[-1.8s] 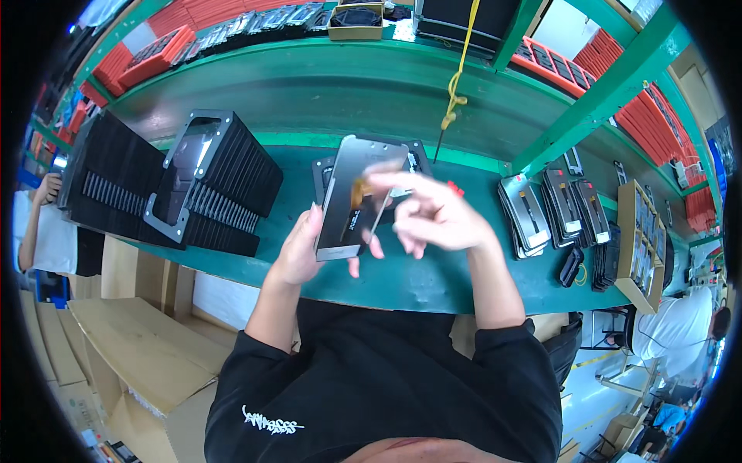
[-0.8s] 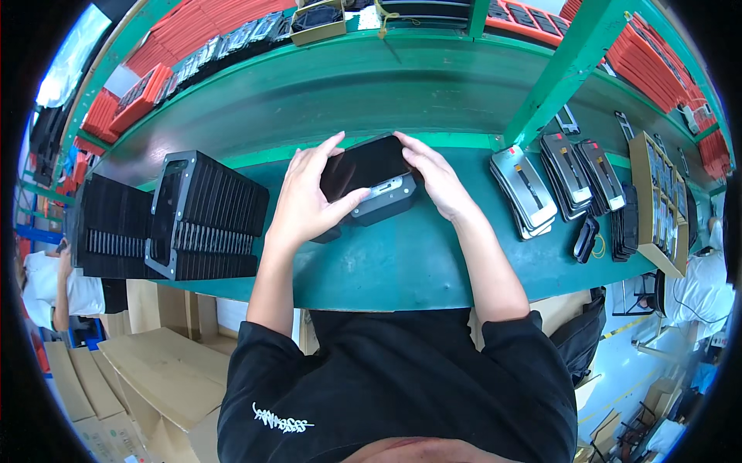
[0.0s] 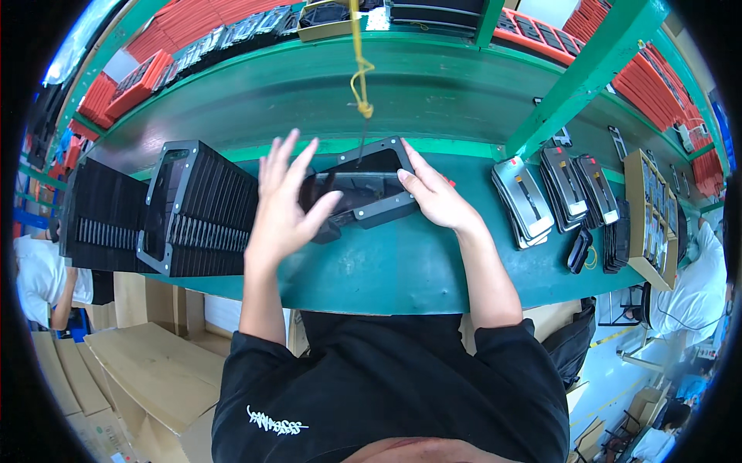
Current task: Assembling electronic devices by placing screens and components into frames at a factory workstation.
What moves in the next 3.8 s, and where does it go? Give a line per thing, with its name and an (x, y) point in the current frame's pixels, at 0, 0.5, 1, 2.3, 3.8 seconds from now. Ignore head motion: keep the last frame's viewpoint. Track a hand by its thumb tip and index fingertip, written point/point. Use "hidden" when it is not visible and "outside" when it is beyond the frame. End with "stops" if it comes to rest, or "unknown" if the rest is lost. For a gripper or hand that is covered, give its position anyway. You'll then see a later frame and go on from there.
phone screen panel: (357, 183) (352, 187) (323, 201) (210, 209) (147, 227)
black tray with silver phone frame: (364, 188) (352, 192) (325, 211) (212, 214) (150, 229)
thin pick tool on yellow cord: (363, 137) (363, 137) (334, 186) (398, 202) hidden
left hand: (332, 196)/(312, 140) (317, 208)/(311, 170) (319, 207)/(315, 168) (250, 246)/(206, 199) (220, 417)/(226, 410)
right hand: (400, 173)/(403, 140) (402, 172)/(390, 147) (311, 184)/(313, 204) (431, 175)/(430, 214) (436, 91)/(420, 75)

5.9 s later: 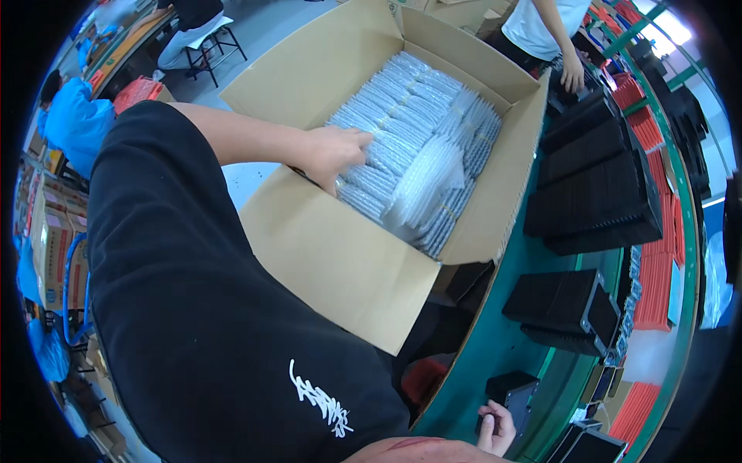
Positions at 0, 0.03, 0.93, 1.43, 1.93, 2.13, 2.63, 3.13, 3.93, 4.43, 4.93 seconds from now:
bundle of bubble wrap sleeves: (365, 179) (367, 179) (398, 154) (315, 185) (429, 291) (501, 382) (498, 431) (535, 403) (522, 398) (540, 399) (513, 410)
yellow rubber band: hidden hidden (353, 154) (312, 179) (424, 291) (489, 393) (485, 437) outside (493, 430) (439, 397) outside
large cardboard box with flaps: (388, 174) (388, 174) (384, 167) (462, 185) (547, 287) stops
left hand: (328, 194)/(347, 166) (330, 195)/(348, 166) (351, 168)/(366, 122) (205, 140)/(248, 126) (332, 216)/(416, 216) (474, 311)/(528, 350) (514, 418)/(500, 429) (550, 389)/(541, 404) (544, 383)/(539, 395) (561, 373)/(559, 385) (530, 386)/(530, 396)
right hand: (488, 413)/(489, 402) (485, 410)/(486, 399) (392, 239)/(412, 207) (387, 320)/(381, 294) (483, 235)/(475, 205) (459, 351)/(469, 326) (470, 456)/(474, 461) outside (481, 429)/(468, 446) (430, 414)/(430, 422) outside

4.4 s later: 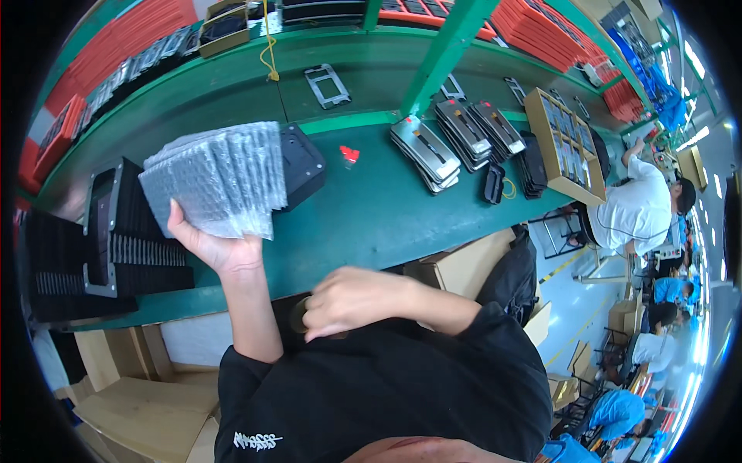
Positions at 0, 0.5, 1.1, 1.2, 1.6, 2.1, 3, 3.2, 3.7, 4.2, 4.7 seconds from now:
bundle of bubble wrap sleeves: (218, 182) (256, 220) (363, 252) (377, 213) (389, 185) (378, 178) (413, 166) (401, 157) (511, 178) (411, 231) (449, 188)
stack of phone screens: hidden hidden hidden hidden hidden hidden hidden hidden (370, 183) (376, 181) (404, 137)
yellow rubber band: (301, 315) (511, 188) stops
left hand: (169, 211)/(190, 172) (206, 246)/(224, 202) (319, 220)/(330, 202) (343, 236)/(331, 167) (402, 245)/(347, 163) (406, 250)/(325, 147) (415, 251)/(328, 132) (392, 240)/(325, 161) (384, 205)/(361, 179) (388, 214)/(374, 184) (401, 113)/(407, 129)
right hand: (322, 321)/(331, 308) (509, 182)/(515, 179) (378, 263)/(362, 221) (381, 247)/(375, 192) (402, 220)/(406, 170) (411, 232)/(401, 165) (400, 223)/(418, 142) (413, 189)/(416, 130) (507, 145)/(477, 116) (431, 235)/(409, 194) (468, 167)/(447, 168)

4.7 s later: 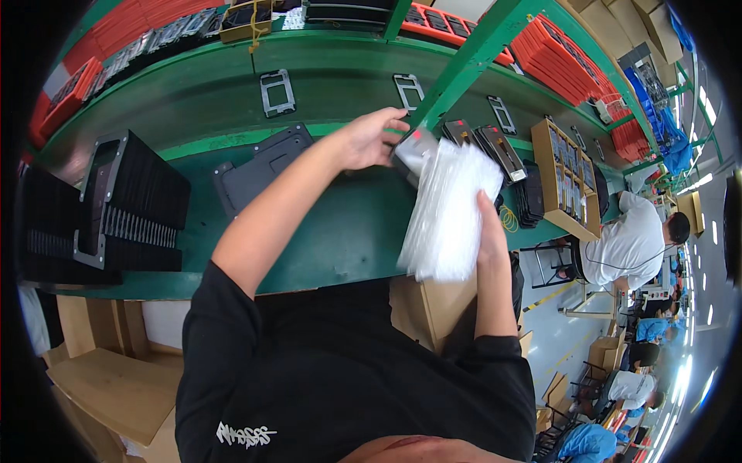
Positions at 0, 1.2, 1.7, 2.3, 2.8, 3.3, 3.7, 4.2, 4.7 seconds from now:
black tray with silver phone frame: (276, 93) (276, 93) (276, 93) (276, 93) (276, 93) (276, 93) (276, 93) (276, 93) (236, 101)
bundle of bubble wrap sleeves: (450, 211) hidden outside outside (195, 452) (172, 452) hidden hidden hidden
stack of phone screens: (414, 153) (430, 167) stops
right hand: (472, 193)/(451, 190) (275, 277)/(270, 299) (276, 266)/(273, 287) (277, 272)/(271, 290) (280, 277)/(271, 293) (277, 285)/(270, 300) (275, 287)/(270, 302) (231, 154)/(231, 157) (231, 96)/(233, 89)

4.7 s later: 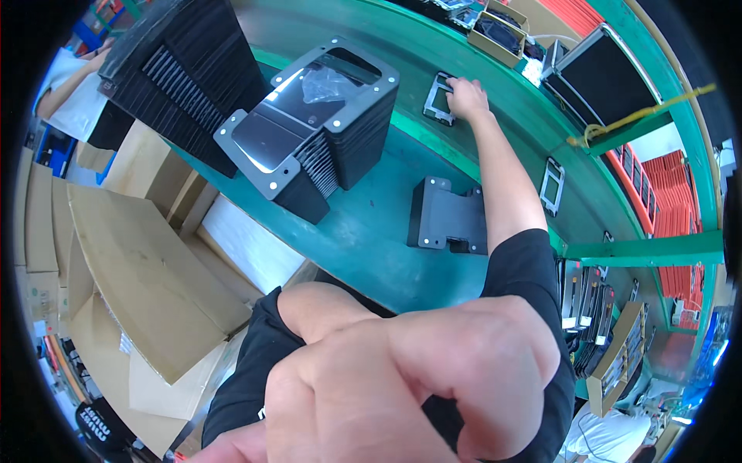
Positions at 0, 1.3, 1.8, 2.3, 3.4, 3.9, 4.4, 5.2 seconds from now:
black tray with silver phone frame: (442, 98) (470, 217) (470, 221) (495, 228) stops
phone screen panel: hidden hidden hidden (569, 288) (447, 277) (445, 273) (451, 266) (486, 203)
left hand: outside outside outside (465, 311)/(458, 321) (423, 277)/(464, 280) (406, 252)/(464, 265) (398, 231)/(439, 233) (472, 223)/(486, 168)
right hand: (447, 95)/(451, 89) (486, 219)/(495, 220) (482, 235)/(489, 227) (555, 304)/(566, 293) (518, 259)/(524, 262) (477, 462)/(497, 459) (446, 323)/(451, 302) (524, 213)/(521, 187)

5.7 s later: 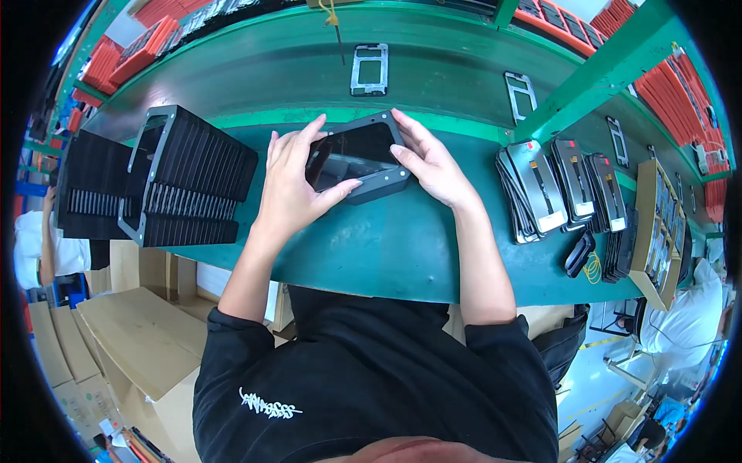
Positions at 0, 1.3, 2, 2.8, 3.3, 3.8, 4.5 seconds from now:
black tray with silver phone frame: (362, 163) (330, 171) (163, 185) (142, 178) stops
black tray with silver phone frame: (370, 69) (370, 69) (370, 69) (343, 70) (356, 79) (347, 167) (339, 168)
phone screen panel: (354, 156) (341, 163) (185, 164) (142, 174) stops
thin pick tool on yellow cord: (340, 44) (349, 207) (428, 172) (396, 68) (383, 34) stops
left hand: (350, 183)/(323, 117) (312, 200)/(315, 160) (220, 224)/(174, 177) (163, 216)/(131, 200) (161, 219)/(129, 202) (329, 212)/(306, 187) (313, 246)/(323, 239)
right hand: (393, 149)/(392, 111) (339, 229)/(355, 238) (460, 142)/(449, 185) (345, 61)/(343, 56) (361, 74)/(374, 73) (368, 163)/(378, 156) (514, 214)/(522, 188)

